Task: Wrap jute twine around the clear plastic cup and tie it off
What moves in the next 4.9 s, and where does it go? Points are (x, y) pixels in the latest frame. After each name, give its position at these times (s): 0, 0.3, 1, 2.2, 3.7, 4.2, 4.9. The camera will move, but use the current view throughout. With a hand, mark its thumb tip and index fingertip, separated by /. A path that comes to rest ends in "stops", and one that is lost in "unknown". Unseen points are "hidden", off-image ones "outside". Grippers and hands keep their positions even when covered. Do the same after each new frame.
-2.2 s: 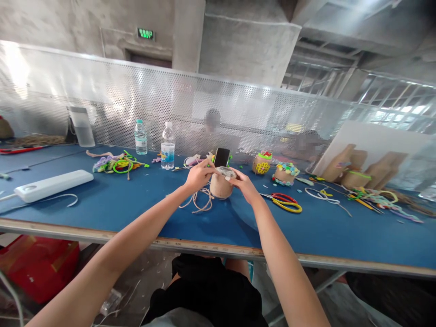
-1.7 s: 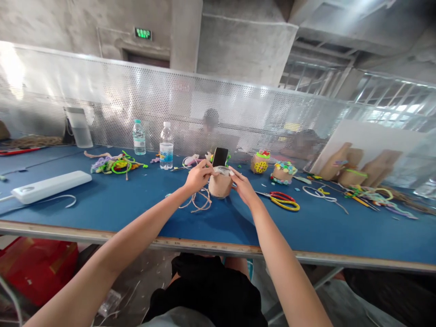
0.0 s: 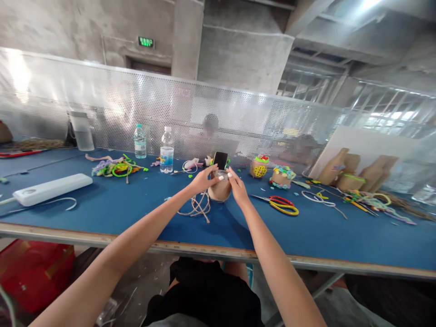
clear plastic cup with tan wrap: (219, 187) (220, 186) (220, 187) (220, 187) (229, 180) (229, 180) (222, 185)
length of jute twine: (189, 212) (189, 209) (186, 180) hidden hidden (233, 176) (224, 174)
left hand: (220, 178)/(220, 167) (204, 194)/(205, 175) (188, 164)/(189, 163) unknown
right hand: (230, 173)/(226, 166) (231, 173)/(231, 165) (221, 180)/(222, 172) (223, 181)/(224, 168) (201, 189)/(199, 169) (221, 163)/(214, 153) (228, 175)/(223, 171)

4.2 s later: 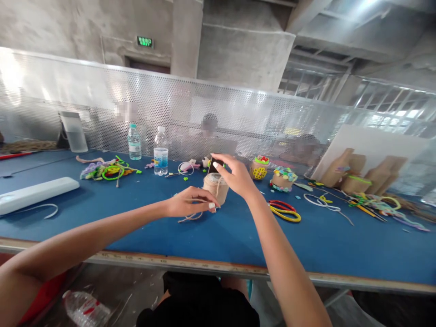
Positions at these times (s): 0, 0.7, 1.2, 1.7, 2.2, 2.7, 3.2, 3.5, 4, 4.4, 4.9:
length of jute twine: (217, 189) (204, 185) (208, 184) (209, 183) (211, 181) (214, 179) (213, 178) (211, 186) (216, 197) (230, 210) (240, 208)
left hand: (215, 207)/(219, 210) (191, 185)/(196, 181) (204, 184)/(205, 186) (206, 185)/(206, 182) (205, 182)/(209, 178) (206, 175)/(209, 176) (194, 176)/(201, 171) (196, 186)/(202, 186) (197, 212)/(207, 210) (200, 197)/(206, 195) (207, 175)/(214, 173)
right hand: (214, 167)/(206, 156) (223, 179)/(218, 175) (222, 183)/(220, 175) (222, 184)/(220, 176) (222, 183)/(220, 176) (223, 184)/(221, 177) (223, 184)/(220, 177) (223, 185)/(221, 176) (223, 185)/(220, 177) (223, 184)/(220, 175) (232, 180)/(224, 172)

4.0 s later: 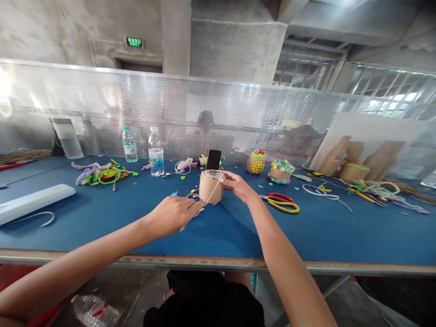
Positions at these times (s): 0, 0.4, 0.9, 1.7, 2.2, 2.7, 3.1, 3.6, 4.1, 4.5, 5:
length of jute twine: (212, 193) (227, 205) (236, 202) (228, 202) (243, 203) (235, 205) (226, 196) (201, 168) (199, 167) (197, 173) (199, 175)
left hand: (192, 209)/(203, 206) (195, 194)/(202, 192) (202, 171)/(210, 169) (210, 166)/(215, 172) (223, 211)/(228, 203) (203, 234)/(223, 226) (187, 210)/(210, 209) (172, 160)/(183, 157) (166, 154)/(174, 153) (174, 158)/(179, 162) (199, 156)/(203, 156)
right hand: (219, 180)/(216, 172) (219, 179)/(216, 170) (227, 174)/(219, 167) (225, 176)/(220, 173) (226, 178)/(227, 178) (222, 179)/(227, 181) (226, 168)/(221, 169) (222, 172)/(215, 170) (218, 175)/(214, 171) stops

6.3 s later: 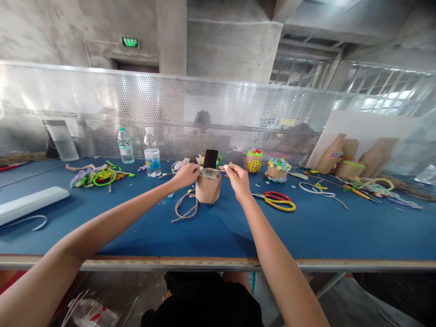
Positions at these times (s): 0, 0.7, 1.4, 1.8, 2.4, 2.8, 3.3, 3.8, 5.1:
left hand: (199, 169)/(201, 175) (205, 169)/(210, 168) (209, 176)/(212, 165) (209, 176)/(211, 167) (217, 178)/(217, 164) (217, 180)/(218, 170) (218, 186)/(221, 176) (219, 177)/(220, 179) (208, 187)/(212, 185)
right hand: (224, 165)/(221, 167) (219, 171)/(216, 173) (213, 176)/(212, 168) (213, 177)/(213, 168) (225, 173)/(224, 177) (224, 177)/(225, 181) (222, 179)/(224, 185) (219, 171)/(213, 169) (215, 174)/(209, 169)

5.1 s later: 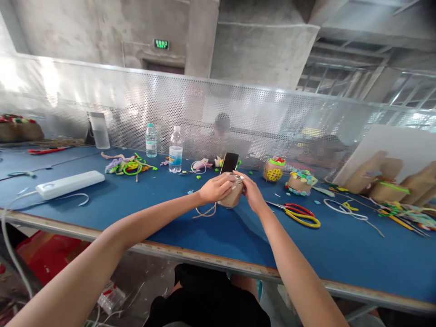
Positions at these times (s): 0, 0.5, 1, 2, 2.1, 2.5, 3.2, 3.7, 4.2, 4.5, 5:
left hand: (233, 189)/(236, 188) (229, 184)/(232, 172) (227, 177)/(231, 168) (234, 182)/(236, 178) (233, 180)/(237, 178) (226, 175)/(234, 174) (235, 183)/(241, 175) (227, 185)/(236, 186) (224, 178)/(229, 183) (222, 176)/(228, 182) (220, 184)/(224, 184)
right hand: (240, 177)/(233, 172) (240, 176)/(245, 185) (242, 178)/(233, 176) (235, 192)/(239, 179) (235, 191)/(239, 178) (233, 192)/(236, 178) (232, 190)/(238, 182) (229, 190)/(239, 185) (238, 181)/(241, 176) (235, 183)/(237, 177) (236, 183)/(236, 177)

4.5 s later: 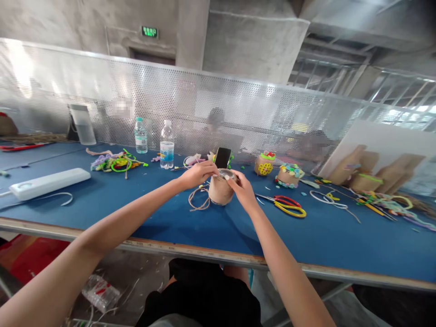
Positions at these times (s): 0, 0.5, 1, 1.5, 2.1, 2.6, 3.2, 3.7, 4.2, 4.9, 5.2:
left hand: (214, 171)/(220, 177) (212, 178)/(216, 178) (213, 176)/(219, 176) (212, 178)/(219, 178) (213, 173)/(215, 168) (214, 170)/(216, 167) (215, 170)/(215, 163) (215, 172)/(218, 165) (214, 174)/(217, 175) (218, 177)/(226, 168) (219, 176)/(226, 167)

